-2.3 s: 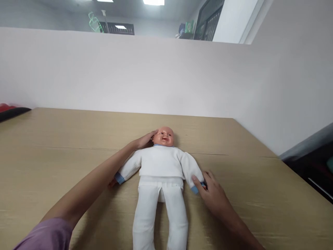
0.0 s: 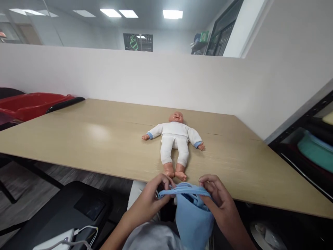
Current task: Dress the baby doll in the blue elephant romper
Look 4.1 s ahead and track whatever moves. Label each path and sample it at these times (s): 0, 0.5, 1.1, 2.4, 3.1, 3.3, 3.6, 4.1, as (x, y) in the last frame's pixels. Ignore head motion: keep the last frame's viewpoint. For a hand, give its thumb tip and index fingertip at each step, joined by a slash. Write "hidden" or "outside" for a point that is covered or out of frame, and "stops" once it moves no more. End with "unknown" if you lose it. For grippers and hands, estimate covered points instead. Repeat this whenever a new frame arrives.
blue elephant romper: (191, 214) (182, 201) (199, 214) (175, 182) (175, 184) (175, 187) (173, 186) (172, 182)
left hand: (173, 194)/(168, 192) (184, 169)/(182, 174) (177, 221)/(185, 195) (161, 185)/(169, 174) (160, 186)/(173, 169) (168, 196)/(174, 176) (161, 171)/(166, 173) (161, 174)/(162, 171)
right hand: (199, 191)/(200, 185) (193, 183)/(192, 177) (208, 182)/(209, 187) (184, 175)/(174, 169) (177, 196)/(166, 173) (177, 186)/(168, 172) (168, 182)/(163, 167) (173, 175)/(169, 170)

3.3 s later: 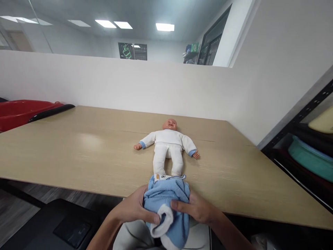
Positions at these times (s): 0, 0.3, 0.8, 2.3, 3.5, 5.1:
baby doll: (169, 142) (169, 142) (169, 142) (169, 142) (169, 142) (170, 149)
blue elephant romper: (168, 207) (165, 206) (166, 197) (165, 171) (180, 180) (180, 178)
left hand: (158, 221)/(167, 192) (152, 188)/(158, 189) (154, 189)/(155, 185) (154, 171)/(160, 152) (187, 174)/(190, 168) unknown
right hand: (169, 207)/(160, 188) (159, 203)/(154, 182) (167, 190)/(162, 184) (167, 157)/(167, 152) (187, 186)/(184, 181) (194, 178)/(196, 169)

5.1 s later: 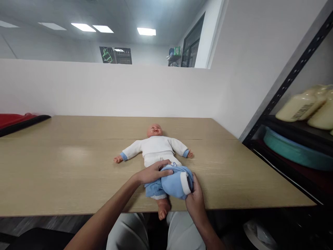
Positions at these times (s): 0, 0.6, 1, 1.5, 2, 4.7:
blue elephant romper: (169, 182) (169, 178) (169, 173) (168, 169) (165, 174) (160, 159)
right hand: (182, 179)/(184, 170) (183, 170)/(180, 165) (181, 168)/(181, 164) (178, 158)/(177, 154) (169, 161)/(168, 155) (175, 145)/(171, 145)

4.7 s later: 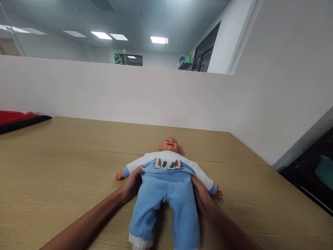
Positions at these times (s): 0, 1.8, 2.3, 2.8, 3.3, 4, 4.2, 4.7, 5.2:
baby doll: (168, 170) (168, 170) (168, 170) (164, 179) (164, 182) (159, 176) (158, 174) (160, 176) (159, 172)
blue elephant romper: (168, 193) (169, 200) (165, 196) (162, 199) (161, 199) (154, 199) stops
left hand: (148, 169)/(157, 165) (144, 173)/(150, 172) (146, 169)/(142, 176) (141, 163)/(141, 165) (134, 165)/(134, 167) (140, 151)/(138, 155) (140, 151)/(136, 154) (141, 166)/(136, 165) (125, 171)/(117, 172)
right hand: (190, 173)/(183, 170) (197, 184)/(191, 178) (185, 176)/(181, 164) (135, 166)/(134, 166) (151, 161)/(140, 159) unknown

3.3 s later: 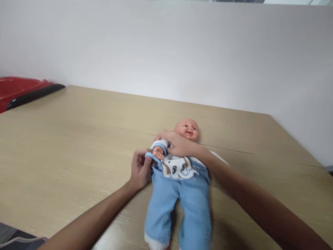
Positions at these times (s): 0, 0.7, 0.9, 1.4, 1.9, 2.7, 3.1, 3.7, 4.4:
baby doll: (181, 169) (177, 163) (176, 161) (178, 163) (177, 160) (176, 163) (175, 161) (177, 162) (177, 164)
blue elephant romper: (181, 193) (171, 187) (171, 186) (171, 187) (172, 186) (170, 190) (170, 190) (171, 194) (170, 192)
left hand: (150, 156)/(150, 155) (157, 138)/(154, 140) (157, 138)/(152, 139) (158, 154)/(152, 151) (141, 156)/(133, 155) (140, 152)/(138, 152) (141, 137)/(140, 132) (208, 184)/(206, 177) (195, 176)/(196, 170)

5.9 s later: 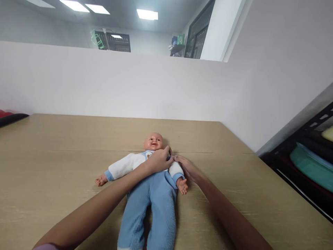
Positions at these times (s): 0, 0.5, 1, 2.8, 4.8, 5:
baby doll: (153, 174) (153, 172) (155, 171) (162, 173) (143, 158) (144, 157)
blue elephant romper: (151, 200) (150, 199) (151, 199) (164, 198) (133, 188) (130, 187)
left hand: (173, 157)/(171, 156) (172, 158)/(170, 155) (162, 150)/(164, 148) (144, 169)/(145, 173) (138, 127)/(141, 121) (133, 129)/(138, 124)
right hand: (173, 158)/(172, 160) (172, 174)/(173, 165) (196, 171)/(190, 166) unknown

